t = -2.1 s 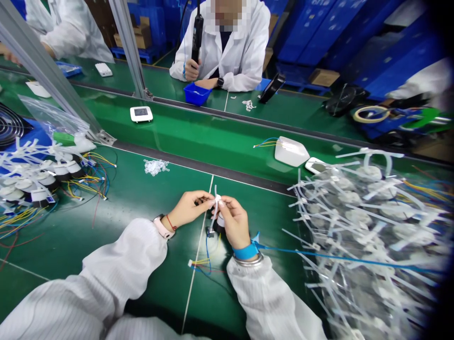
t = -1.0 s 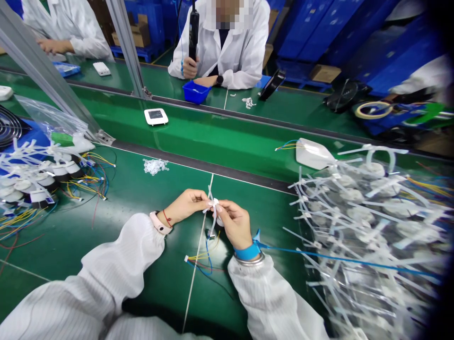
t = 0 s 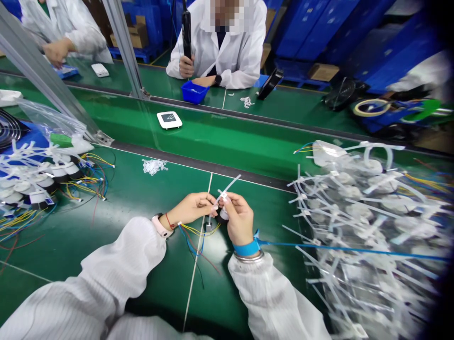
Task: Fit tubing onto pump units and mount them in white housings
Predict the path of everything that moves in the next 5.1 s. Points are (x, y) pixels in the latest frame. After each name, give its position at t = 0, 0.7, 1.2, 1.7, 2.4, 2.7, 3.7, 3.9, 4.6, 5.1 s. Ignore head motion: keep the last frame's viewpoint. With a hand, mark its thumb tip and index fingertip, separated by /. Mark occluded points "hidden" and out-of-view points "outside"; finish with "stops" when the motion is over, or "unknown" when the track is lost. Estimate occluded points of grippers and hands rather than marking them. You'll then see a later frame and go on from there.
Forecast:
left hand: (219, 208)/(215, 207) (205, 185)/(208, 185) (213, 197)/(208, 199) (211, 195)/(209, 199) (214, 201)/(213, 203) (213, 201)/(210, 203) (214, 204)/(210, 204) (213, 205)/(213, 203) (217, 205)/(215, 205) (217, 205)/(216, 205)
right hand: (223, 199)/(223, 195) (205, 213)/(206, 200) (212, 207)/(215, 201) (212, 206)/(213, 202) (217, 203)/(215, 199) (216, 204)/(214, 200) (213, 206)/(214, 201) (216, 203)/(214, 201) stops

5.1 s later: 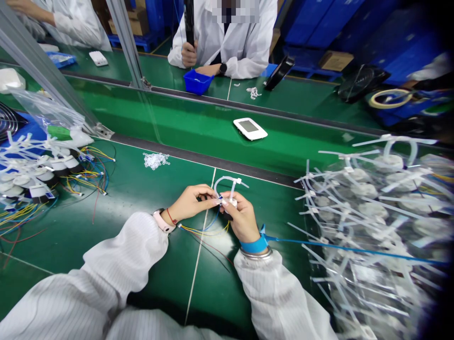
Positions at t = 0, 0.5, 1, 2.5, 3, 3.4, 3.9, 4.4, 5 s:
left hand: (221, 202)/(219, 202) (219, 201)/(219, 201) (219, 201)/(219, 201) (220, 201)/(219, 201) (216, 192)/(212, 194) (217, 195)/(213, 197) stops

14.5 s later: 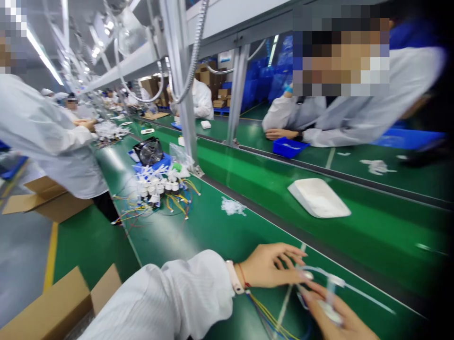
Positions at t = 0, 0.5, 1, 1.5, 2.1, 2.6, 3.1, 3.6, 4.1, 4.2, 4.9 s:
pump unit with clear tubing and colored wires: (329, 310) (318, 318) (322, 320) (263, 295) (295, 337) (302, 259) (291, 253) (283, 254) (283, 253) (281, 253) (291, 256)
white plastic housing: (319, 198) (319, 198) (335, 219) (306, 260) (306, 297) (306, 297) (292, 280) (289, 281) stops
left hand: (312, 286)/(308, 260) (304, 277)/(308, 275) (313, 284)/(310, 279) (278, 300)/(274, 295) (288, 313)/(288, 307) (279, 244)/(278, 244) (275, 251)/(276, 248) (277, 253)/(275, 251) (275, 270)/(284, 238) stops
right hand: (298, 294)/(297, 284) (352, 255)/(345, 249) (349, 231)/(361, 228) (334, 279)/(329, 263) (260, 329)/(252, 306) (317, 269)/(314, 258) (296, 261)/(298, 260) (279, 257)/(276, 251) (276, 261)/(270, 257) (275, 261)/(269, 258) (310, 263)/(311, 255)

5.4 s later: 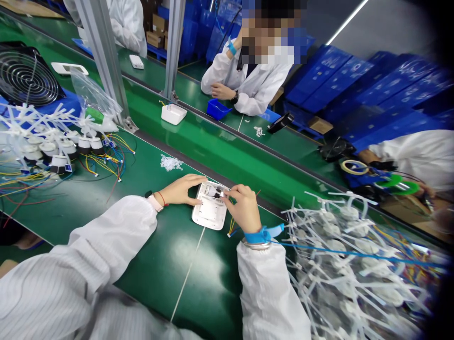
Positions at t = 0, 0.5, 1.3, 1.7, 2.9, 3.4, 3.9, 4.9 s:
white plastic housing: (211, 207) (210, 207) (210, 205) (214, 213) (194, 120) (191, 113) stops
left hand: (202, 204)/(210, 180) (201, 204)/(210, 181) (202, 203)/(210, 180) (206, 197)/(209, 185) (195, 110)/(192, 111) (134, 149)/(138, 146) (53, 144)/(44, 138) (26, 131)/(31, 124)
right hand: (224, 197)/(222, 195) (220, 207)/(219, 201) (220, 202)/(219, 205) (220, 204)/(223, 212) (244, 191)/(243, 189) (186, 168)/(185, 171) (183, 170)/(183, 173) (186, 171)/(185, 174)

